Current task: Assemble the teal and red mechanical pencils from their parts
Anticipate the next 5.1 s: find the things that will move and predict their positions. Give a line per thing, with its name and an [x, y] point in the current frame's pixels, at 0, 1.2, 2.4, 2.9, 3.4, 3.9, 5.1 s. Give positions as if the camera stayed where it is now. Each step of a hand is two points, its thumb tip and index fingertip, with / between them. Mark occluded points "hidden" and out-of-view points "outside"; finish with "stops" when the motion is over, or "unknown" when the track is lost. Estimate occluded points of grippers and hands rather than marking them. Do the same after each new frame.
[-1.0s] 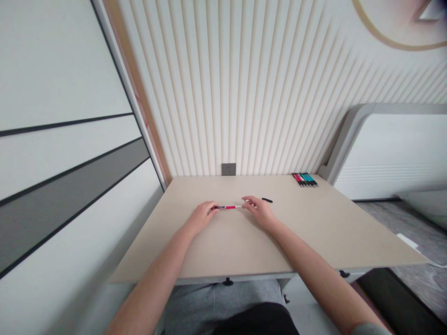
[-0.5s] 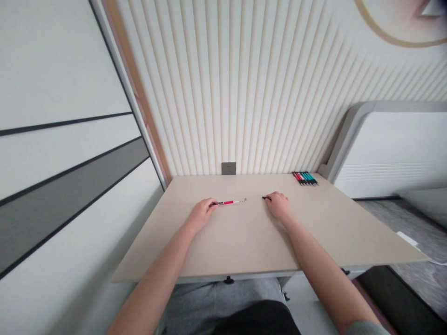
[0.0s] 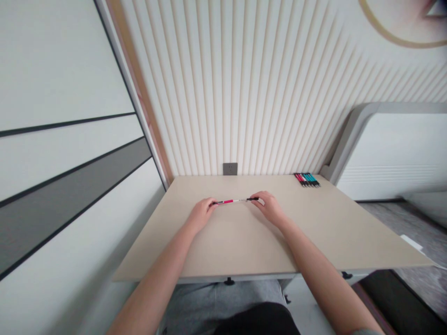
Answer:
red mechanical pencil: [228, 201] [232, 207] [231, 210] [231, 208] [231, 204] [231, 206] [229, 202]
black pencil grip: [253, 198] [244, 208] [243, 209] [243, 207] [241, 204] [242, 205] [240, 202]
left hand: [217, 206]/[219, 205] [222, 210]/[223, 208] [223, 212]/[223, 212] [222, 210]/[222, 208] [220, 208]/[221, 207] [221, 208]/[222, 208] [219, 206]/[220, 205]
right hand: [252, 201]/[250, 200] [246, 205]/[241, 201] [245, 208]/[243, 214] [243, 209]/[244, 213] [246, 206]/[245, 207] [245, 206]/[244, 210] [248, 201]/[245, 200]

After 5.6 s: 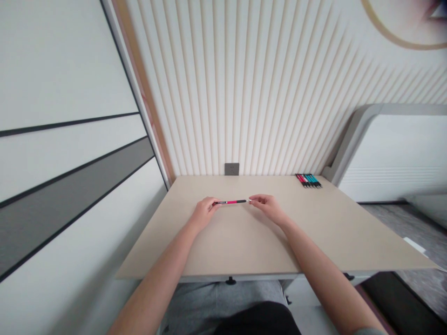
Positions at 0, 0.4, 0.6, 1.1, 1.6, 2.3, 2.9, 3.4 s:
right hand: [252, 202]/[249, 201] [251, 203]/[249, 201] [250, 205]/[247, 203] [251, 200]/[249, 211] [249, 203]/[251, 214] [247, 208]/[246, 210] [246, 208]/[244, 209] [247, 203]/[245, 205]

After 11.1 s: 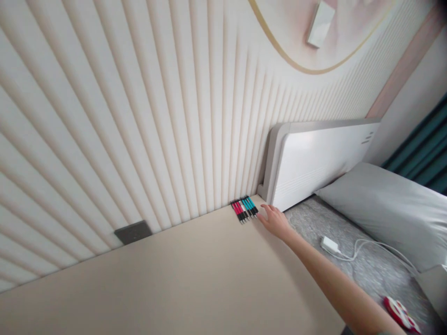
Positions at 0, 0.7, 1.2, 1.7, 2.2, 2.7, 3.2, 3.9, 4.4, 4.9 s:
bunch of teal and red pencils: [244, 208] [239, 210] [180, 275] outside outside outside [127, 285] [128, 294] [138, 287] [127, 297]
red mechanical pencil: hidden hidden hidden hidden hidden hidden hidden hidden [126, 315] [120, 328]
small silver pencil tip: hidden hidden hidden hidden hidden hidden hidden hidden [150, 304] [149, 318]
black pencil grip with white inner tube: hidden hidden hidden hidden hidden hidden hidden hidden [140, 309] [137, 322]
right hand: [260, 214]/[262, 206] [239, 214]/[243, 209] [191, 280]/[178, 260] outside outside outside/[110, 333] [140, 288]/[128, 277] [135, 300]/[131, 281] [156, 275]/[153, 270] [149, 302]/[145, 294]

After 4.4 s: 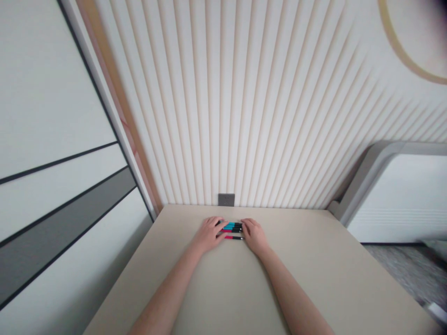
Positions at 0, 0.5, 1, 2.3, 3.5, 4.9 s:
red mechanical pencil: [230, 237] [225, 243] [220, 256] [221, 256] stops
small silver pencil tip: [242, 239] [239, 248] [237, 258] [237, 257] [263, 239] [262, 249]
black pencil grip with white inner tube: [237, 238] [233, 246] [231, 256] [230, 255] [231, 254] [235, 257]
left hand: [227, 234]/[230, 224] [220, 243]/[220, 243] [216, 263]/[218, 258] [215, 257]/[218, 257] [214, 256]/[216, 259] [217, 260]/[220, 255]
right hand: [244, 225]/[240, 222] [244, 237]/[239, 232] [239, 256]/[238, 265] [239, 256]/[235, 253] [265, 243]/[261, 238] [238, 258]/[234, 261]

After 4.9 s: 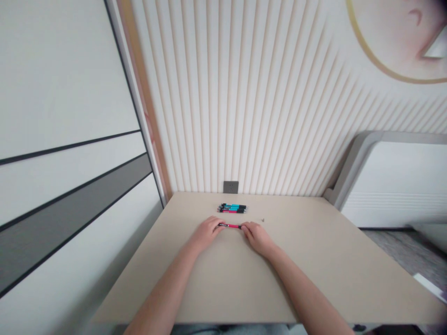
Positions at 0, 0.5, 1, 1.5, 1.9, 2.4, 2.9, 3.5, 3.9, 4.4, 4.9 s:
red mechanical pencil: [231, 226] [232, 227] [231, 225] [231, 226] [231, 227] [230, 226] [230, 227] [223, 218] [230, 232] [229, 229] [220, 217]
left hand: [226, 228]/[228, 226] [224, 229]/[225, 231] [222, 227]/[225, 226] [222, 227]/[225, 226] [222, 228]/[226, 226] [223, 228]/[225, 226] [222, 227]/[225, 226] [217, 221]/[219, 219] [225, 234]/[227, 233] [225, 228]/[222, 229] [215, 220]/[217, 217]
right hand: [243, 227]/[240, 232] [243, 227]/[242, 230] [241, 228]/[239, 221] [242, 228]/[241, 228] [241, 229]/[241, 227] [241, 230]/[239, 227] [242, 229]/[240, 228] [246, 228]/[243, 229] [238, 237]/[234, 229] [236, 237]/[235, 238] [246, 225]/[245, 228]

